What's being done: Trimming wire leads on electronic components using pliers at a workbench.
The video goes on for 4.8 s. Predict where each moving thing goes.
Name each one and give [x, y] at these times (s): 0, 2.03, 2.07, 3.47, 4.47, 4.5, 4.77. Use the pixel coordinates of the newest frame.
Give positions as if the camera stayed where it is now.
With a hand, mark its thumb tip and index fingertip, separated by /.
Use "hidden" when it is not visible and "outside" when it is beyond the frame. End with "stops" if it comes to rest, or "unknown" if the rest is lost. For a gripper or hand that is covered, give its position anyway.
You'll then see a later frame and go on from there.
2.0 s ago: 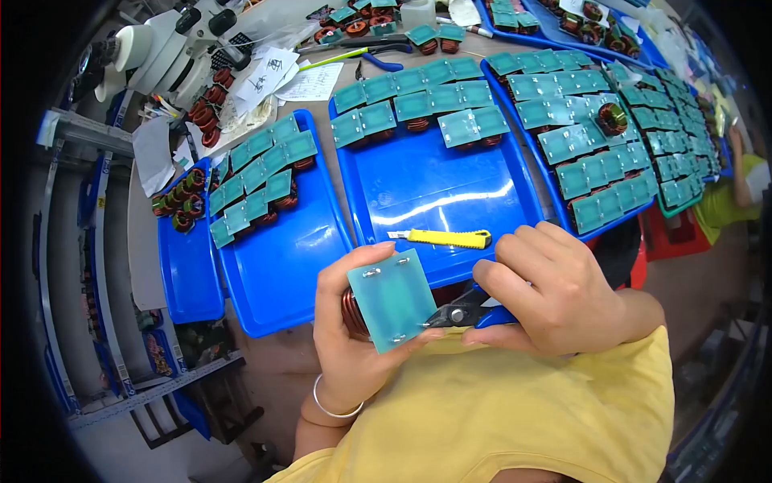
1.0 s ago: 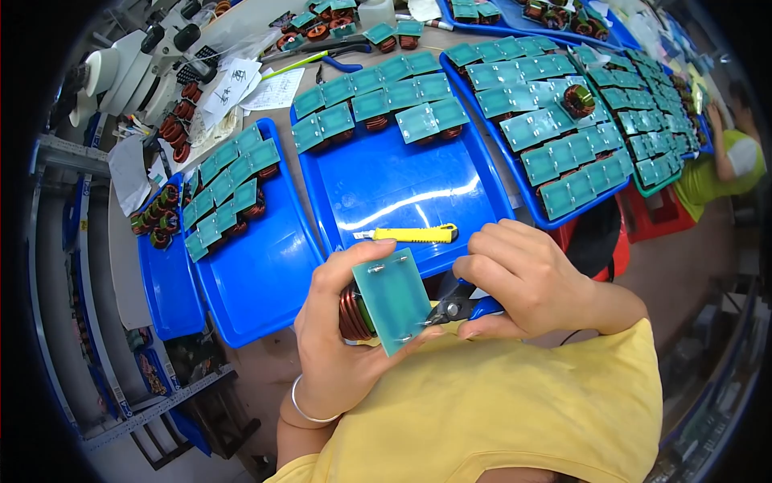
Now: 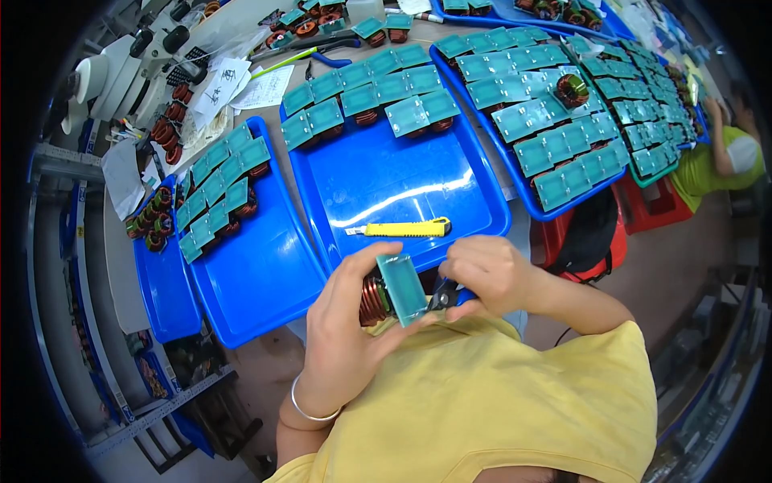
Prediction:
blue-handled cutting pliers: [451, 296] [407, 320] [403, 318] [404, 315] [407, 340] [407, 339] [404, 330]
copper coil with green board: [396, 291] [388, 333] [386, 332] [383, 337] [383, 363] [383, 363] [385, 352]
left hand: [421, 314]/[389, 252] [398, 336]/[391, 327] [397, 337]/[390, 327] [395, 341]/[387, 328] [414, 387]/[378, 336] [415, 387]/[378, 335] [407, 362]/[383, 331]
right hand: [440, 325]/[450, 272] [405, 328]/[426, 333] [404, 327]/[424, 328] [399, 328]/[415, 318] [403, 357]/[413, 326] [402, 357]/[411, 326] [400, 345]/[417, 322]

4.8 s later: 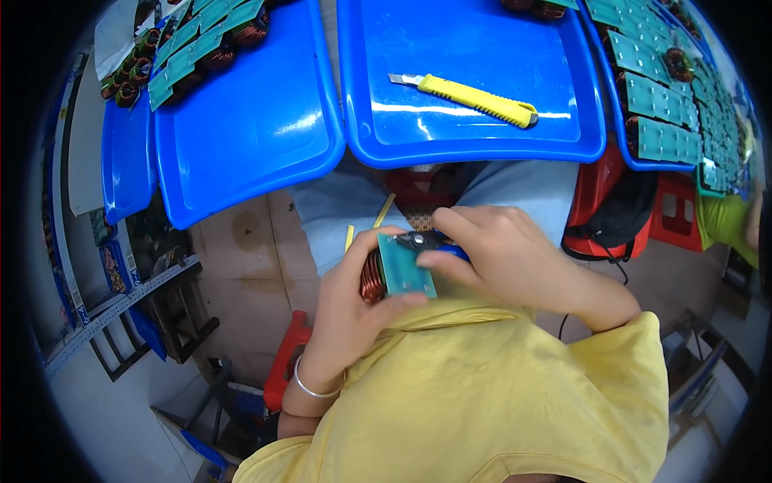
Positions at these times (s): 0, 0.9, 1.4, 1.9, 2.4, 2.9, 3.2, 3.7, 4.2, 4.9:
blue-handled cutting pliers: [432, 244] [499, 68] outside [472, 48] [570, 204] [536, 207] [502, 262] [509, 283] [510, 280] [509, 230]
copper coil with green board: [401, 269] [445, 64] outside outside stops
copper coil with green board: [247, 18] [247, 18] [253, 27] [348, 55] [409, 150] [357, 196] [351, 264] [371, 296] [395, 272] [399, 320]
left hand: [429, 292]/[401, 238] [356, 143]/[330, 80] [275, 42]/[249, 16] [371, 106]/outside [469, 243]/[358, 100] [405, 251]/[363, 119] [462, 327]/[345, 158] [469, 323]/[365, 186] [471, 346]/[375, 164] [470, 376]/[391, 209]
right hand: [423, 264]/[451, 237] [473, 108]/[442, 21] [484, 8]/outside [425, 93]/[401, 60] [425, 257]/[485, 145] [509, 252]/[495, 158] [479, 319]/[518, 205] [495, 310]/[536, 239] [487, 335]/[533, 227] [491, 280]/[546, 192]

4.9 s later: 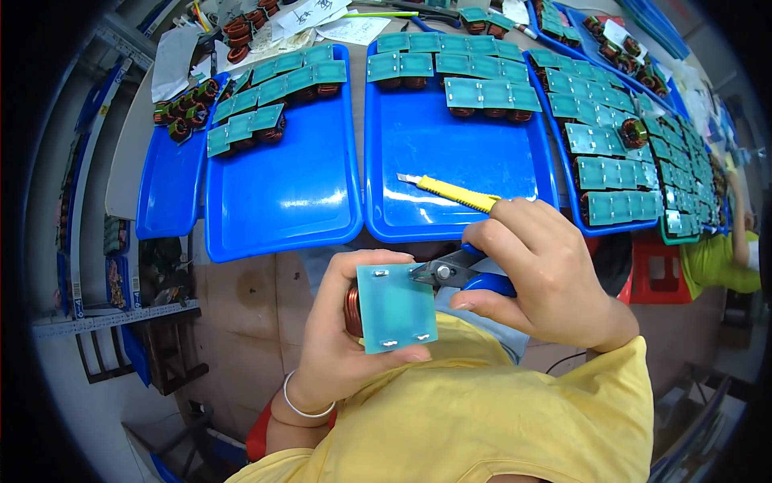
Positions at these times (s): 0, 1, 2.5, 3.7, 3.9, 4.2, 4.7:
blue-handled cutting pliers: [460, 272] [456, 294] [407, 279] [441, 133] [418, 151] [468, 166] [484, 260]
copper coil with green board: [393, 307] [409, 325] [388, 305] [426, 91] stops
copper coil with green board: [268, 120] [268, 120] [268, 120] [279, 139] [336, 172] [384, 194] [377, 218]
left hand: [437, 364]/[393, 257] [449, 362]/[416, 276] [362, 318]/[419, 297] [294, 158]/[280, 123] [346, 206]/[324, 147] [406, 247]/[360, 157] [384, 252]/[378, 203]
right hand: [450, 303]/[481, 249] [443, 332]/[472, 258] [401, 335]/[368, 265] [423, 152]/[425, 122] [395, 172]/[384, 165] [436, 204]/[408, 188] [431, 283]/[436, 232]

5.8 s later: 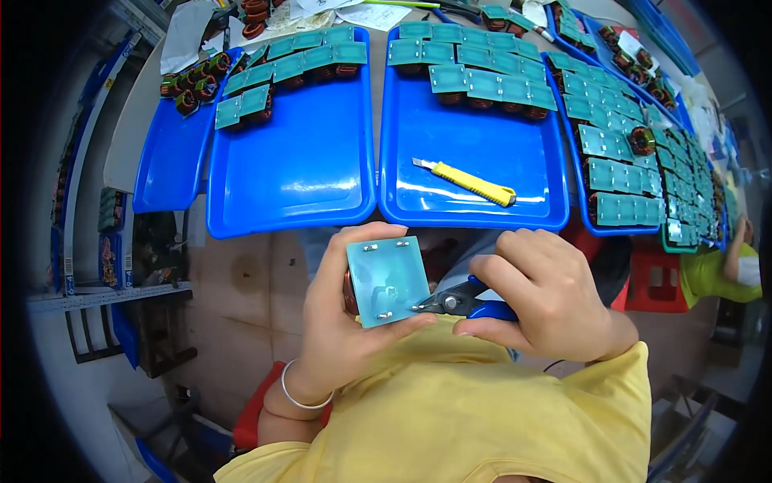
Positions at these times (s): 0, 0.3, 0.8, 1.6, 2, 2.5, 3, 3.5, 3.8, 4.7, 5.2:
blue-handled cutting pliers: [468, 302] [468, 312] [454, 305] [430, 285] [440, 304] [441, 311] [438, 308] [427, 294] [420, 285] [460, 286] [463, 286]
copper coil with green board: [386, 281] [385, 292] [391, 282] [387, 262] [394, 273] [396, 275] [398, 279] [396, 290] [390, 284] [412, 300] [422, 298]
left hand: [437, 320]/[392, 228] [443, 338]/[394, 239] [428, 316]/[400, 250] [408, 287]/[403, 253] [427, 319]/[402, 250] [428, 327]/[405, 248] [424, 323]/[402, 257] [408, 280]/[401, 302] [401, 284]/[403, 292] [438, 353]/[413, 273] [443, 347]/[426, 270]
right hand: [461, 331]/[480, 272] [462, 339]/[484, 282] [445, 329]/[469, 290] [424, 308]/[440, 270] [433, 331]/[454, 283] [437, 334]/[452, 288] [431, 335]/[445, 289] [409, 280]/[432, 300] [417, 287]/[433, 293] [450, 311]/[474, 268] [452, 311]/[478, 268]

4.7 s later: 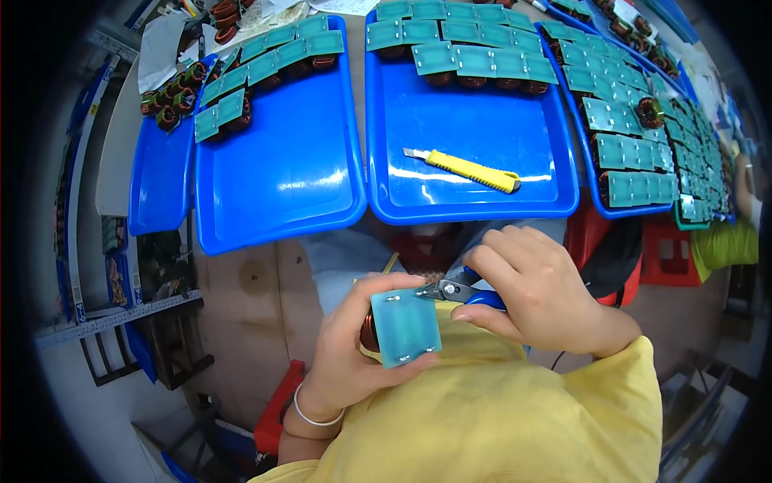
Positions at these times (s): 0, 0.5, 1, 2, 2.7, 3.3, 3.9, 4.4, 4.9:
blue-handled cutting pliers: [463, 290] [467, 290] [420, 276] [438, 302] [444, 301] [449, 272] [439, 277] [392, 67] [483, 136]
copper coil with green board: [403, 326] [411, 331] [393, 280] [402, 327] [411, 329] [384, 289] [397, 310] [395, 75] [396, 62]
left hand: [442, 365]/[410, 281] [448, 357]/[423, 279] [404, 271]/[406, 280] [436, 369]/[407, 289] [442, 358]/[422, 288] [393, 295]/[409, 275] [381, 340]/[431, 291] [302, 234]/[303, 201] [256, 134]/[233, 107]
right hand: [454, 318]/[478, 269] [456, 319]/[482, 269] [416, 271]/[437, 277] [429, 326]/[453, 285] [434, 327]/[454, 286] [435, 282]/[454, 291] [422, 344]/[420, 276] [403, 95]/[400, 56] [458, 147]/[465, 111]

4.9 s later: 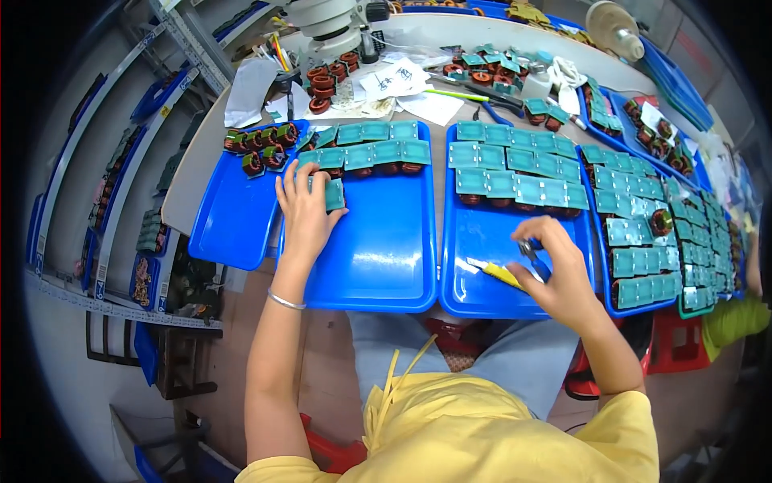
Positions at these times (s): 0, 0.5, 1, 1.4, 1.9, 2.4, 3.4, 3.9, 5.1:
blue-handled cutting pliers: [532, 257] [522, 289] [554, 317] [550, 334] [530, 351] [522, 351] [546, 326] [565, 319] [558, 331]
copper coil with green board: [330, 194] [470, 319] [493, 326] [486, 327] [483, 328] [479, 323] [497, 280] [527, 278] [525, 288]
left hand: [342, 210]/[329, 181] [478, 364]/[467, 280] [474, 359]/[453, 303] [462, 342]/[456, 317] [456, 328]/[463, 319] [456, 325]/[461, 315] [497, 302]/[483, 266] [531, 298]/[509, 272] [531, 311]/[509, 268]
right hand: [513, 263]/[523, 238] [504, 314]/[476, 294] [515, 360]/[518, 314] [484, 375]/[518, 321] [462, 368]/[510, 328] [458, 364]/[505, 326] [492, 324]/[527, 295] [513, 321]/[548, 294] [508, 332]/[550, 302]

